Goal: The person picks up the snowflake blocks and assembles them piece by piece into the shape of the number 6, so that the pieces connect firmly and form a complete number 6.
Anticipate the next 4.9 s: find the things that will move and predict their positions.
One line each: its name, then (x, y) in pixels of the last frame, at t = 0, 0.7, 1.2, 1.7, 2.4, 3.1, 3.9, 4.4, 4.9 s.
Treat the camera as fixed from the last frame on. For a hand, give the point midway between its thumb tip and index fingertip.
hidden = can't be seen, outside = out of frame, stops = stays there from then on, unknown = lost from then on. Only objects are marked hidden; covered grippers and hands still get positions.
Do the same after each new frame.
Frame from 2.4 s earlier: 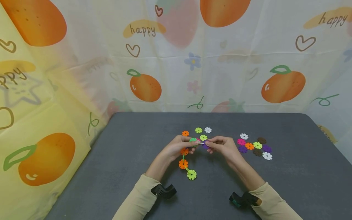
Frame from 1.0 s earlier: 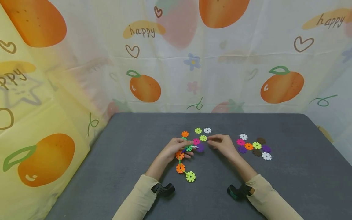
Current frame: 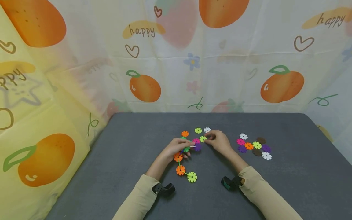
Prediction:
lime yellow snowflake block: (203, 139) (205, 142) (203, 144) (203, 145) (203, 145) (200, 144) stops
pink snowflake block: (196, 141) (196, 141) (196, 141) (196, 141) (196, 141) (196, 141) (197, 140) (203, 142) (206, 145)
right hand: (201, 138) (203, 142) (202, 144) (201, 146) (200, 147) (199, 147) (192, 142) (197, 143) (201, 144)

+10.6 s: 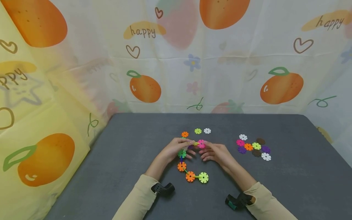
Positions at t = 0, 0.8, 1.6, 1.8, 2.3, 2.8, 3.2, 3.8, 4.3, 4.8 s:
multicolored snowflake block chain: (182, 161) (171, 157) (169, 156) (169, 156) (169, 156) (169, 155) (169, 156) (171, 161) stops
purple snowflake block: (190, 147) (176, 142) (173, 141) (173, 140) (173, 140) (173, 140) (173, 141) (179, 147) (180, 149) (181, 151)
lime yellow snowflake block: (196, 144) (180, 139) (177, 136) (177, 136) (177, 136) (177, 136) (178, 137) (183, 144) (186, 149) (186, 149)
pink snowflake block: (201, 144) (186, 137) (183, 135) (183, 135) (182, 134) (183, 135) (183, 135) (189, 144) (192, 150) (192, 150)
orange snowflake block: (185, 134) (185, 134) (189, 137) (191, 137) (194, 139) (193, 139) (194, 139) stops
green snowflake block: (183, 140) (183, 140) (183, 140) (183, 140) (183, 140) (183, 140) (190, 143) (201, 144) stops
teal snowflake block: hidden (188, 145) (188, 145) (188, 145) (195, 147) hidden hidden hidden hidden hidden
left hand: (191, 142) (177, 136) (173, 134) (172, 134) (173, 134) (173, 134) (174, 135) (182, 141) (186, 144) (187, 145)
right hand: (199, 145) (191, 141) (180, 136) (180, 138) (187, 140) (181, 140) (187, 142) (197, 144) stops

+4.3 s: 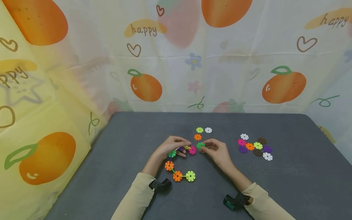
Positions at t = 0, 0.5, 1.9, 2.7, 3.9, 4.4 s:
multicolored snowflake block chain: (171, 160) (170, 160) (179, 165) stops
right hand: (197, 146) (198, 145) (198, 149) (199, 145) (206, 142) (203, 142)

